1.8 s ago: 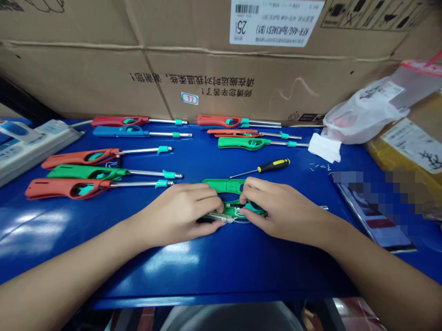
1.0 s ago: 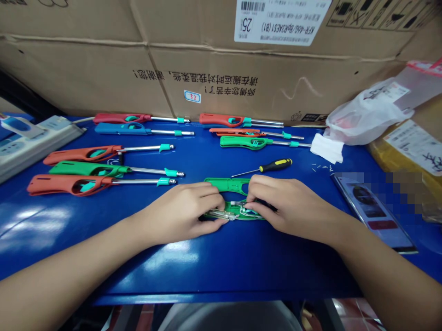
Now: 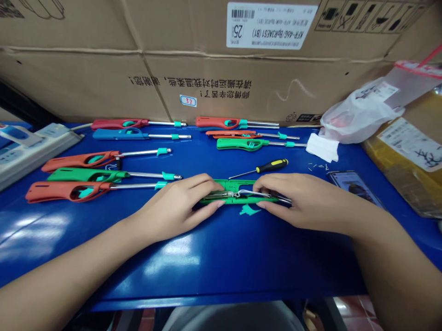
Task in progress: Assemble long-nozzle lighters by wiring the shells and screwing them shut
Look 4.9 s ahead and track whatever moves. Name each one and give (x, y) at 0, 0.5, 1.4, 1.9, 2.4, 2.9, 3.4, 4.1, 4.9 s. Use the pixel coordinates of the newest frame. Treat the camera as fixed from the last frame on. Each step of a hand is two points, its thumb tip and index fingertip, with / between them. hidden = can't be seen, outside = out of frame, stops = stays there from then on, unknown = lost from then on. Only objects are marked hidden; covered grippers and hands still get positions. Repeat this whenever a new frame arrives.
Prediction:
green lighter shell half: (236, 200) (237, 200) (228, 213) (228, 218) (228, 218) (228, 218) (228, 218) (234, 217) (237, 216)
clear lighter gas tank: (220, 194) (223, 191) (221, 193) (219, 195) (224, 194) (226, 201) (211, 193) (225, 190) (225, 190)
teal plastic trigger: (249, 211) (249, 211) (246, 208) hidden hidden hidden hidden (260, 193) (267, 191)
metal nozzle tube with wires: (282, 200) (288, 201) (287, 207) stops
left hand: (219, 203)/(225, 193) (218, 207)/(218, 205) (215, 221)/(213, 222) (219, 198)/(220, 192) (220, 199)/(228, 188) (219, 202)/(228, 199) (214, 198)/(218, 190) (223, 225)/(225, 212) (226, 225)/(228, 212)
right hand: (263, 203)/(258, 202) (279, 199)/(260, 189) (260, 212)/(265, 217) (250, 198)/(251, 196) (243, 197)/(249, 202) (243, 204)/(252, 212) (255, 188)/(254, 191) (265, 194)/(275, 199) (279, 191)/(291, 197)

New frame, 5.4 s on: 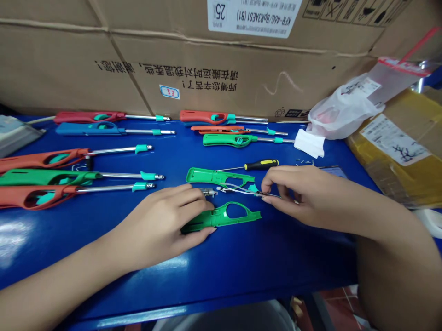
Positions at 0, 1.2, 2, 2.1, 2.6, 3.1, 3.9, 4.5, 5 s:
teal plastic trigger: (253, 188) (253, 188) hidden hidden hidden (254, 190) (250, 191) (240, 212) (235, 209)
metal nozzle tube with wires: (275, 197) (268, 209) (257, 208) (257, 208) (261, 211) (265, 213) (265, 213) hidden hidden
left hand: (211, 226)/(214, 213) (210, 219)/(212, 206) (210, 219)/(213, 205) (210, 219)/(213, 205) (214, 217)/(222, 200) (213, 210)/(223, 206) (214, 215)/(222, 212) (214, 218)/(223, 214) (215, 219)/(224, 215)
right hand: (269, 196)/(267, 200) (260, 211)/(270, 217) (249, 207)/(248, 213) (250, 209)/(248, 216) (252, 202)/(250, 207) (260, 193)/(265, 197) (250, 195)/(249, 193) (242, 208)/(230, 202) (234, 207)/(230, 207)

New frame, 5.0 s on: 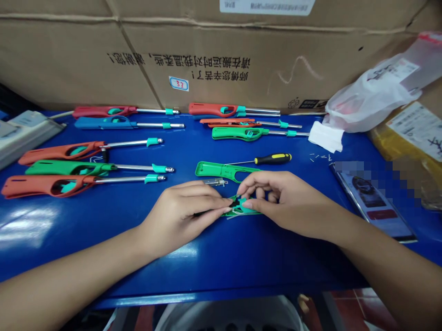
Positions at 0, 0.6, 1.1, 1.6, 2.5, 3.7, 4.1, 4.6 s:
left hand: (225, 212)/(234, 208) (226, 209)/(235, 204) (227, 217)/(236, 202) (227, 220)/(235, 205) (226, 219)/(234, 202) (226, 223)/(236, 205) (226, 223)/(232, 203) (223, 218)/(229, 203)
right hand: (244, 200)/(240, 200) (243, 202)/(241, 203) (242, 201)/(243, 204) (242, 204)/(243, 205) (245, 198)/(248, 203) (252, 209)/(253, 217) (258, 202)/(265, 205) (266, 206)/(276, 211)

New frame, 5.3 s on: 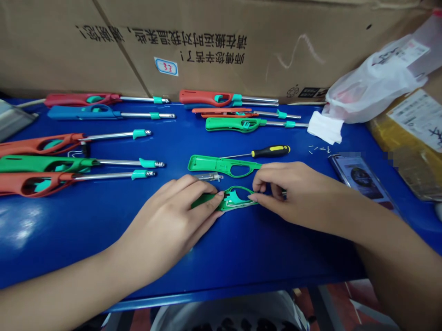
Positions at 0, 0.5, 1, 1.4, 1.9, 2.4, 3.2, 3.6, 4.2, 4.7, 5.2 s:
green lighter shell half: (225, 201) (223, 202) (224, 203) (222, 204) (219, 205) (216, 208) stops
clear lighter gas tank: (207, 177) (207, 177) (207, 177) (207, 177) (203, 180) (212, 182) (216, 194) stops
metal nozzle tube with wires: (283, 194) (279, 194) (318, 187) (323, 186) (317, 187) hidden hidden hidden hidden hidden (315, 188)
left hand: (219, 213)/(225, 198) (219, 213)/(219, 199) (221, 214)/(223, 200) (223, 217)/(225, 195) (201, 183)/(204, 176) (207, 185)/(212, 187) (214, 201)/(222, 196) (212, 198)/(224, 197) (210, 191)/(216, 203) (212, 193)/(216, 206) (211, 194)/(211, 211)
right hand: (256, 193)/(262, 199) (255, 193)/(264, 202) (241, 195)/(245, 202) (243, 188)/(245, 193) (243, 208)/(244, 212) (247, 200)/(246, 201) (241, 193)/(244, 204) (240, 193)/(246, 207) (241, 193)/(243, 206) (241, 195)/(243, 207) (239, 192)/(242, 205)

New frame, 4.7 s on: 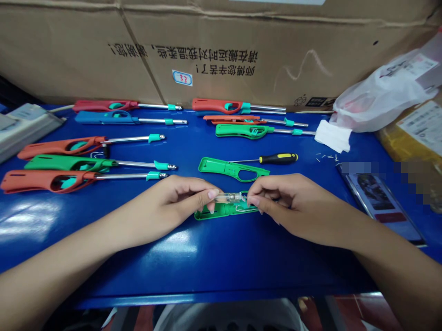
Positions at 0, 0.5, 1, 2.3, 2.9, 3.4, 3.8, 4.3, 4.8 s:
clear lighter gas tank: (225, 197) (225, 198) (225, 198) (224, 202) (222, 196) (222, 197) (221, 191) (222, 192) (216, 196)
left hand: (223, 196)/(226, 208) (222, 196)/(221, 213) (223, 197)/(227, 208) (222, 197)/(225, 212) (220, 198)/(234, 192) (223, 200)/(235, 194) (221, 194)/(230, 188) (224, 195)/(230, 190) (220, 200)/(228, 195)
right hand: (250, 198)/(252, 211) (248, 195)/(250, 209) (247, 196)/(252, 211) (244, 201)/(250, 215) (243, 194)/(243, 204) (244, 195)/(245, 206) (246, 195)/(246, 204) (243, 190)/(246, 203) (251, 188)/(250, 198)

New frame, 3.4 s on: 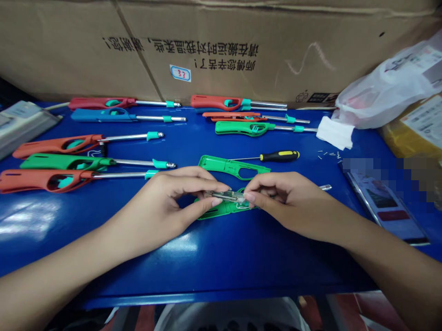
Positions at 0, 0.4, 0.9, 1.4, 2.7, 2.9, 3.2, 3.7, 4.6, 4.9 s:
green lighter shell half: (227, 208) (227, 208) (227, 208) (227, 208) (232, 201) (232, 202) (230, 200) (231, 198) (233, 195) (234, 194)
clear lighter gas tank: (222, 196) (221, 189) (222, 190) (215, 195) (217, 204) (217, 205) (214, 204) (218, 198) (217, 197) (224, 198)
teal plastic trigger: (244, 202) (244, 202) (244, 202) (244, 202) (247, 199) (247, 198) (243, 197) (242, 195) stops
metal nozzle tube with wires: (324, 188) (328, 187) (326, 187) (330, 188) (283, 200) (284, 201) (283, 199) (280, 199) (281, 197) (283, 195)
left hand: (223, 199)/(235, 192) (221, 193)/(230, 186) (224, 194)/(230, 188) (220, 199)/(228, 194) (219, 207)/(230, 203) (218, 206)/(229, 205) (213, 204)/(220, 203) (221, 211)/(240, 205) (217, 207)/(235, 200) (217, 200)/(228, 197)
right hand: (245, 194)/(245, 205) (247, 193)/(246, 203) (244, 189)/(247, 201) (251, 186)/(250, 197) (256, 188)/(253, 194) (258, 187)/(255, 191) (262, 200)/(259, 200) (257, 197)/(255, 202) (271, 192)/(272, 197) (275, 192)/(272, 196)

